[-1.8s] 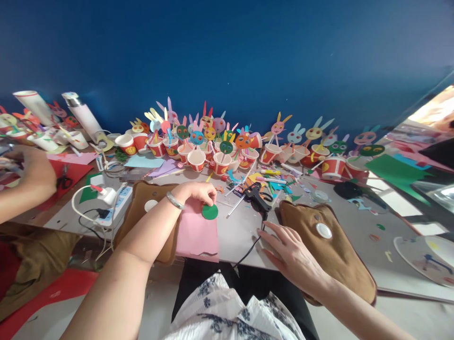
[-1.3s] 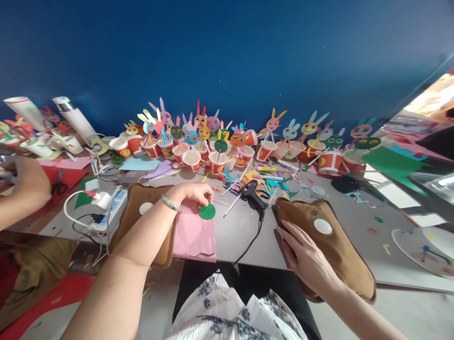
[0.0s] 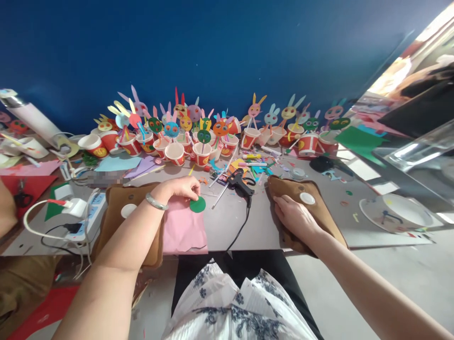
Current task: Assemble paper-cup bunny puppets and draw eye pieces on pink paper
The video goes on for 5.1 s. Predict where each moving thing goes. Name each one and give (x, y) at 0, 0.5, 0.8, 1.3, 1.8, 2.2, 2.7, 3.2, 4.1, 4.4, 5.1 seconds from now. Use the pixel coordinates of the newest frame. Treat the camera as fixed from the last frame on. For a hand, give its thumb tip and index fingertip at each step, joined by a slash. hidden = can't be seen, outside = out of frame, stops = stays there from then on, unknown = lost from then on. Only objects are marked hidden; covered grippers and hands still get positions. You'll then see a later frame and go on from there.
right hand: (278, 204)/(274, 204) (270, 197)/(268, 195) (265, 197)/(265, 197) (240, 191)/(247, 185) (240, 189)/(244, 185) (245, 189)/(247, 185) (245, 188)/(247, 183) (244, 189)/(247, 184) (248, 187)/(247, 181) stops

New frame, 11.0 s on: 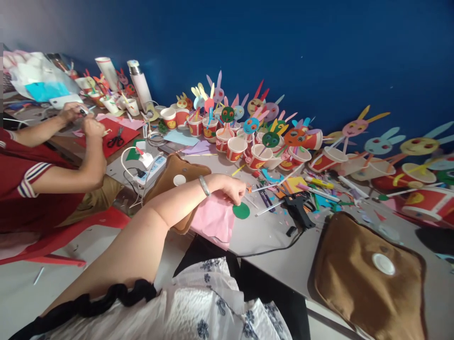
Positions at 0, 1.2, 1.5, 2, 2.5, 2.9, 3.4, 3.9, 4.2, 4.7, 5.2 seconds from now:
creased purple paper sheet: (199, 148) (199, 148) (192, 151) (194, 152) (193, 153) (206, 158) (218, 120) (268, 211) (276, 223) (272, 187) (269, 167)

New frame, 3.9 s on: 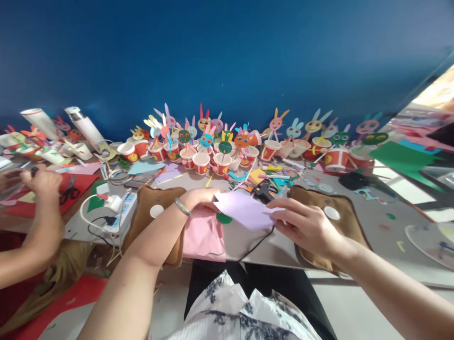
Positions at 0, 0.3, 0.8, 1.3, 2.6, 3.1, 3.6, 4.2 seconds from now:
creased purple paper sheet: (243, 208) (253, 216) (240, 186) (233, 171) (232, 168) (240, 184) (241, 198) (287, 189)
purple paper sheet with cut edge: hidden hidden hidden (282, 202) (403, 184) (385, 207) stops
left hand: (221, 213)/(220, 207) (235, 201)/(228, 205) (222, 208)/(238, 195) (225, 176)/(226, 177) (227, 183)/(230, 177) (232, 200)/(232, 199) (223, 207)/(230, 207) (234, 206)/(223, 205)
right hand: (275, 217)/(272, 218) (275, 229)/(270, 229) (231, 202)/(228, 201) (232, 216)/(245, 181) (396, 208)/(385, 195) (285, 216)/(281, 199) (254, 203)/(254, 207) (305, 196)/(305, 199)

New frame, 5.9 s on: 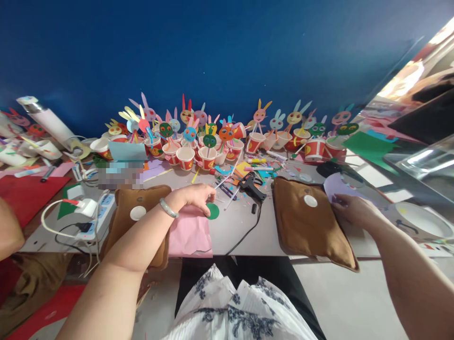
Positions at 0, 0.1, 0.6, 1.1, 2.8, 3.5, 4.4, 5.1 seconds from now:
green paper circle: (211, 211) (212, 211) (211, 210) (211, 204) (215, 213) (214, 212) (206, 211) (198, 215)
creased purple paper sheet: (340, 190) (344, 191) (342, 189) (340, 191) hidden (349, 203) stops
pink paper sheet with scalloped edge: hidden hidden hidden hidden hidden (301, 160) (266, 162) (231, 206)
left hand: (208, 216)/(211, 204) (208, 216)/(211, 205) (207, 210)/(211, 203) (214, 201)/(213, 195) (212, 205)/(213, 206) (212, 205)/(212, 205) (203, 205)/(205, 204) (218, 202)/(211, 201)
right hand: (330, 199)/(334, 200) (328, 202)/(332, 205) (330, 204)/(333, 208) (330, 203)/(332, 203) (291, 157)/(294, 153) (298, 156)/(303, 153) (275, 180)/(276, 183) (227, 237)/(227, 230)

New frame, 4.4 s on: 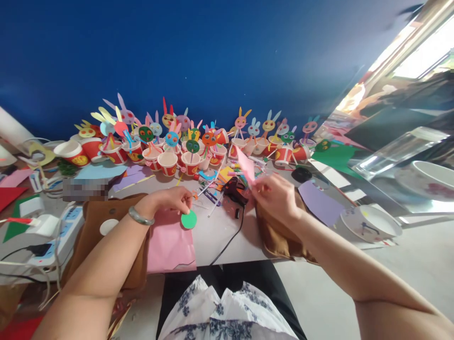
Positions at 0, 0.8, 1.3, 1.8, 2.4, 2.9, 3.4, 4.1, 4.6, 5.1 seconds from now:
green paper circle: (189, 219) (180, 224) stops
pink paper sheet with scalloped edge: (246, 167) (214, 213) (214, 220) (214, 223) (212, 226) (210, 225) (220, 208) (274, 256) (261, 230) (239, 211)
cup puppet with green face and pink ears: (284, 152) (284, 152) (285, 150) (298, 147) (292, 152) (285, 156) stops
left hand: (185, 213)/(188, 211) (200, 209)/(193, 209) (198, 213)/(195, 212) (197, 214)/(195, 213) (195, 216)/(195, 213) (193, 214)/(194, 212) (202, 192)/(199, 196) (184, 224)/(190, 212) (181, 226)/(187, 214) (205, 215)/(200, 208)
right hand: (254, 185)/(255, 188) (210, 246)/(210, 238) (279, 157)/(284, 158) (273, 154)/(278, 152) unknown

